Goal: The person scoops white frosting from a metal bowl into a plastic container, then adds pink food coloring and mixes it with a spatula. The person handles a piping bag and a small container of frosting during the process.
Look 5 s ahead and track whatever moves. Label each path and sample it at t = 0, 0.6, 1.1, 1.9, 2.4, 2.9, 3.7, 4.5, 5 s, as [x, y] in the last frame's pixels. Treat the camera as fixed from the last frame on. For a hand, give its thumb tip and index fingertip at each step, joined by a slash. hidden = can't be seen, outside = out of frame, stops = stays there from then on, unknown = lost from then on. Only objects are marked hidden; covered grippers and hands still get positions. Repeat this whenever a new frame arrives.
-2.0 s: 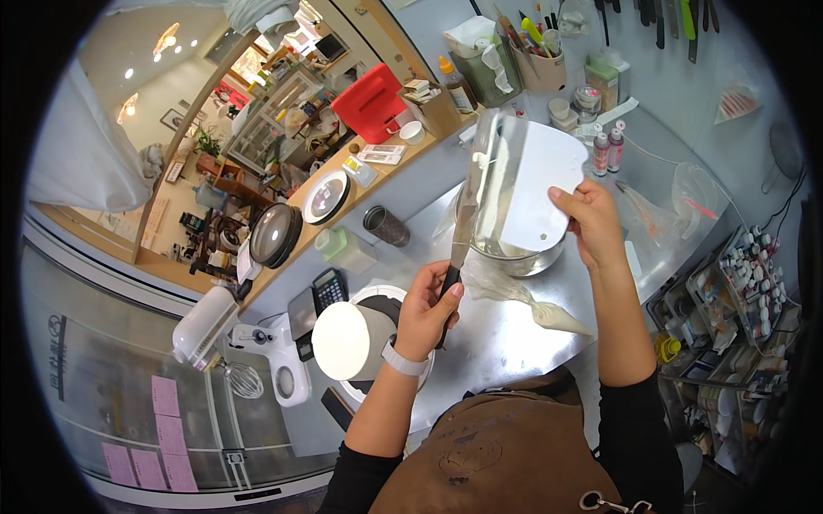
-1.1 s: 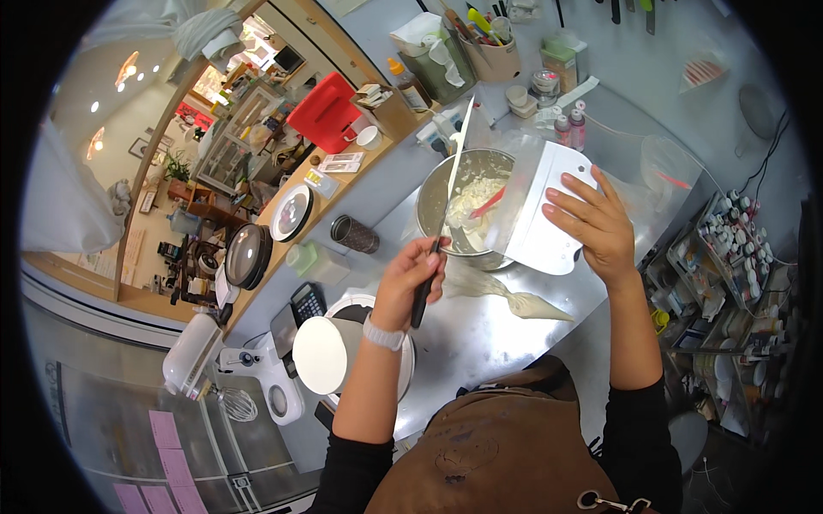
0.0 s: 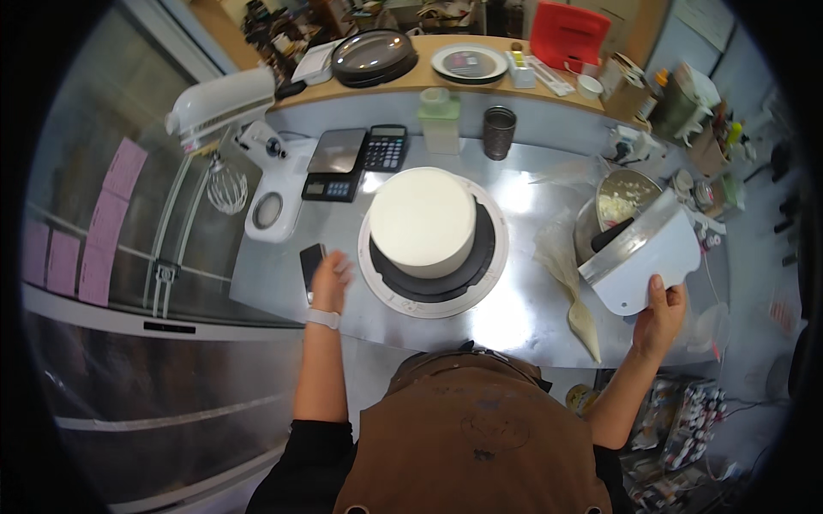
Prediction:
white rounded cake scraper with clear edge: [642, 257] [448, 230] [413, 232] [684, 136] [505, 190] [410, 229] [632, 222] [700, 359] [682, 266]
black-handled metal icing spatula: [617, 231] [617, 231] [617, 231] [617, 231] [617, 231] [617, 231] [617, 231] [653, 212] [675, 198]
white turntable with frosted cake: [431, 239] [409, 245] [400, 245] [417, 237] [416, 239] [401, 247] [430, 230] stops
left hand: [333, 250]/[341, 247] [360, 291]/[377, 275] [365, 298]/[379, 279] [379, 313]/[393, 296] [370, 310]/[388, 292] [379, 317]/[395, 297] [312, 297]/[316, 281] [630, 226]/[631, 205] [625, 226]/[636, 210]
right hand: [656, 279]/[662, 262] [462, 213]/[459, 194] [417, 214]/[419, 200] [697, 155]/[674, 139] [528, 175]/[528, 168] [421, 220]/[419, 210] [660, 225]/[658, 215] [700, 381]/[705, 367] [679, 298]/[690, 278]

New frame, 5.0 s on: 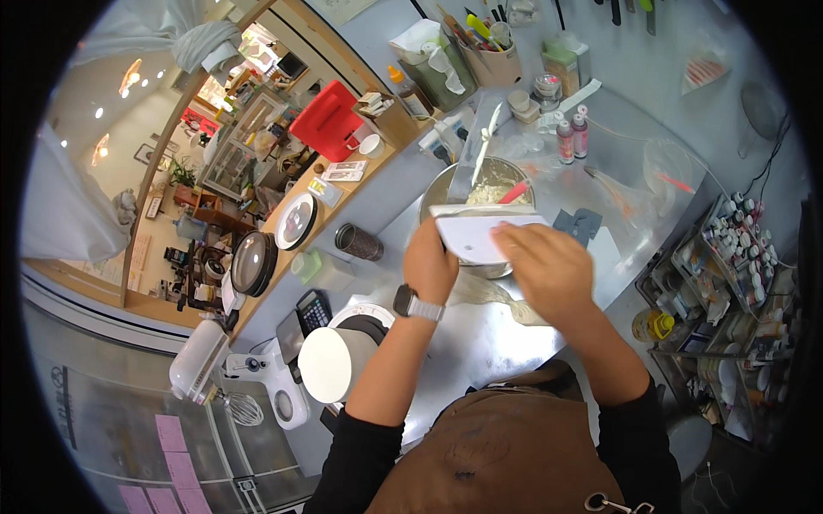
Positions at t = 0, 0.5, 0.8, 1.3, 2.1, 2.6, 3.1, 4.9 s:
white rounded cake scraper with clear edge: [486, 234] [505, 107] [483, 173] [504, 179] [617, 201] [614, 210] [423, 270] [448, 226]
black-handled metal icing spatula: [468, 164] [424, 194] [436, 225] [437, 256] [475, 191] [477, 225] stops
left hand: [451, 238]/[445, 218] [429, 262]/[412, 243] [442, 272]/[430, 248] [438, 275]/[444, 251] [471, 230]/[459, 221] [253, 363]/[239, 351] [350, 415]/[364, 404] [346, 435]/[349, 425]
right hand: [519, 255]/[505, 232] [526, 127]/[525, 106] [500, 175]/[498, 156] [535, 210]/[520, 182] [616, 222]/[621, 202] [629, 231]/[635, 212] [435, 267]/[432, 239] [446, 214]/[448, 199]

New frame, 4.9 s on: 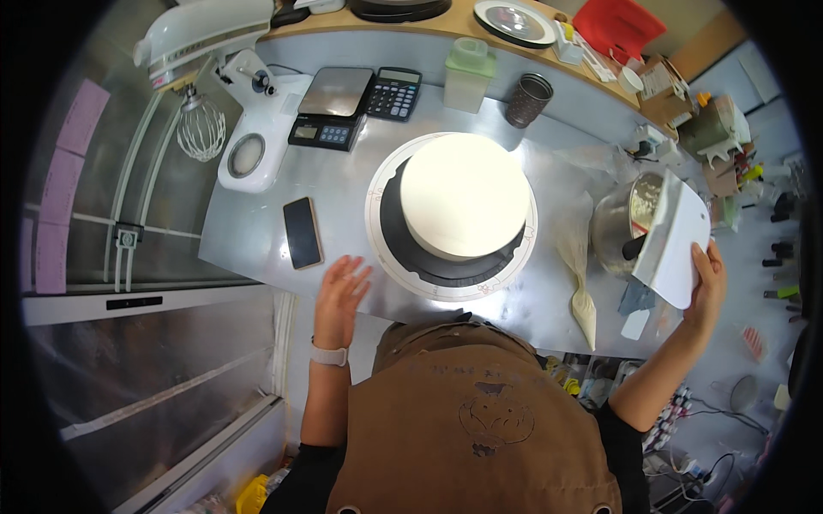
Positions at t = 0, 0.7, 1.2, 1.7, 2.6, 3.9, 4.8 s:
white rounded cake scraper with clear edge: [674, 239] [682, 344] [689, 328] [690, 258] [665, 356] [614, 365] [556, 410]
black-handled metal icing spatula: [635, 247] [635, 247] [666, 220] [681, 246] [652, 233] stops
grey-blue cloth: [635, 298] [635, 298] [635, 298] [635, 298] [635, 298] [595, 354] [516, 410]
left hand: [343, 273]/[347, 257] [631, 254]/[641, 233] [641, 236]/[647, 215] [659, 268]/[667, 245] [642, 316]/[649, 312] [608, 357]/[609, 335] [532, 419]/[537, 394]
right hand: [695, 244]/[691, 229] [680, 365]/[681, 353] [688, 349]/[691, 335] [695, 280]/[697, 267] [664, 369]/[667, 358] [622, 376]/[624, 358] [566, 424]/[574, 406]

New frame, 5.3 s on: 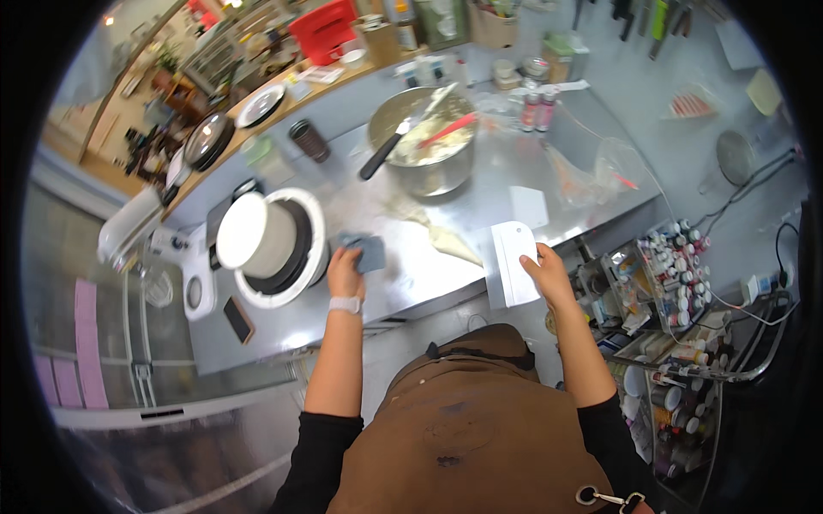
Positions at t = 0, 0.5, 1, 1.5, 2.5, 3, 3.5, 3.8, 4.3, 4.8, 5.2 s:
white rounded cake scraper with clear edge: [512, 263] [523, 195] stops
grey-blue cloth: [364, 252] [367, 227] stops
piping bag of white frosting: [433, 230] [433, 230] [433, 230] [433, 230] [433, 230] [433, 230] [433, 230] [433, 230] [429, 200] [515, 217] [536, 180]
steel fridge door: hidden hidden hidden [329, 350] [299, 439] [295, 437] [302, 387] [309, 332] hidden hidden hidden
clear plastic cup of frosting: hidden hidden hidden hidden [286, 322] [294, 314] [388, 367] [419, 245] [412, 241] [407, 248] [468, 234]
left hand: [356, 248]/[349, 238] [366, 298]/[352, 285] [363, 349]/[347, 349] [359, 336]/[333, 334] [328, 480]/[329, 483] [326, 486]/[331, 487] [364, 420]/[362, 419] [373, 369]/[364, 362] [392, 308]/[381, 299] [413, 273]/[381, 260] [448, 259]/[437, 225]
right hand: [521, 256]/[521, 249] [561, 227]/[570, 220] [563, 259]/[561, 262] [525, 325]/[524, 326] [359, 348]/[363, 342] [313, 315]/[316, 311] [432, 380]/[433, 379] [436, 285]/[438, 284] [453, 238]/[457, 207] [546, 261]/[537, 238] [536, 190]/[528, 206]

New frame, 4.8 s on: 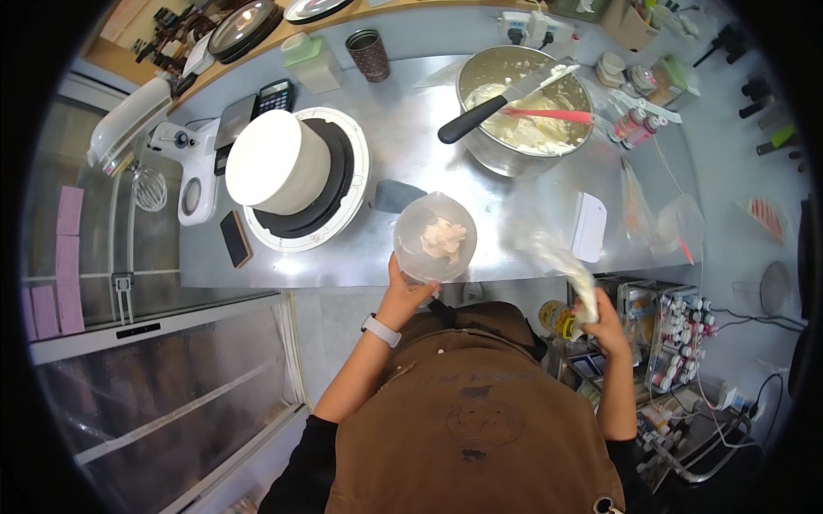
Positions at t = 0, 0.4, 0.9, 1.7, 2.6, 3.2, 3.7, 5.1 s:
piping bag of white frosting: [572, 272] [632, 298] [607, 220] [551, 264] [606, 325] [604, 341] [576, 351] [486, 381]
clear plastic cup of frosting: [435, 238] [509, 250] [532, 253] hidden [546, 251] stops
left hand: [435, 281]/[402, 246] [480, 282]/[480, 230] [503, 273]/[501, 232] [575, 246]/[585, 311] [611, 312]/[605, 327] [596, 390]/[584, 383] [551, 420]/[534, 413] [392, 427]/[389, 419]
right hand: [578, 325]/[579, 293] [619, 287]/[599, 291] [576, 218]/[564, 242] [578, 267]/[579, 258] [623, 295]/[585, 291] [643, 304]/[645, 338] [597, 300]/[604, 310] [568, 250]/[575, 274]

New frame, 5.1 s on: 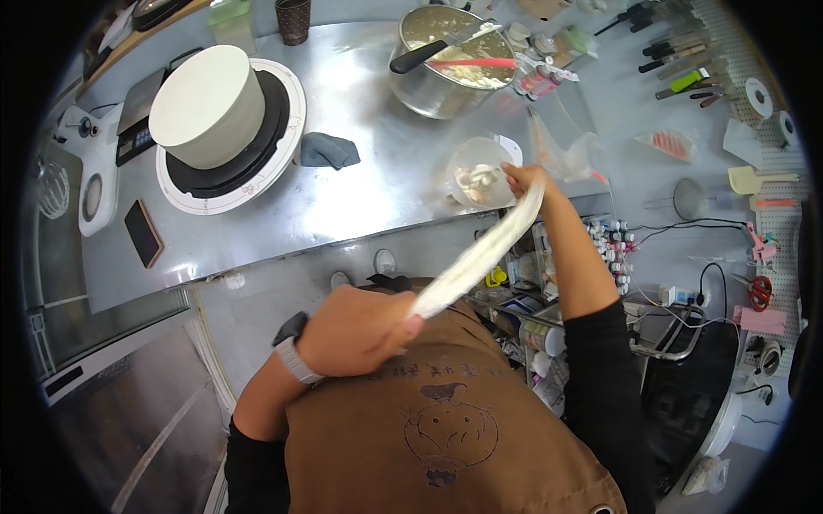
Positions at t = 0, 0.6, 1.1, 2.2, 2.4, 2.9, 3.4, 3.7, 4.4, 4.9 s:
grey-blue cloth: [329, 150] [329, 150] [329, 150] [341, 120] [345, 95] stops
piping bag of white frosting: [482, 254] [346, 239] [344, 231] [292, 281] [297, 255] [322, 194] [317, 198] [326, 201] [329, 196] [316, 200]
pale rectangular plastic scraper: [743, 141] [743, 141] [743, 141] [743, 141] [743, 141] [743, 141] [742, 143] [738, 136] [695, 125] [516, 196]
left hand: [416, 322]/[401, 324] [331, 295]/[326, 304] [323, 288]/[321, 283] [288, 353]/[290, 346] [273, 322]/[276, 321] [299, 260]/[298, 253] [324, 258]/[311, 251] [326, 255]/[329, 254] [344, 255]/[351, 256] [326, 253]/[332, 253]
right hand: [500, 159]/[511, 178] [499, 197]/[501, 206] [512, 194]/[510, 211] [343, 134]/[353, 126] [342, 154]/[351, 140] [659, 145]/[642, 136] [724, 138]/[733, 158] [729, 143]/[730, 152] [687, 127]/[684, 112] [545, 171]/[477, 180]

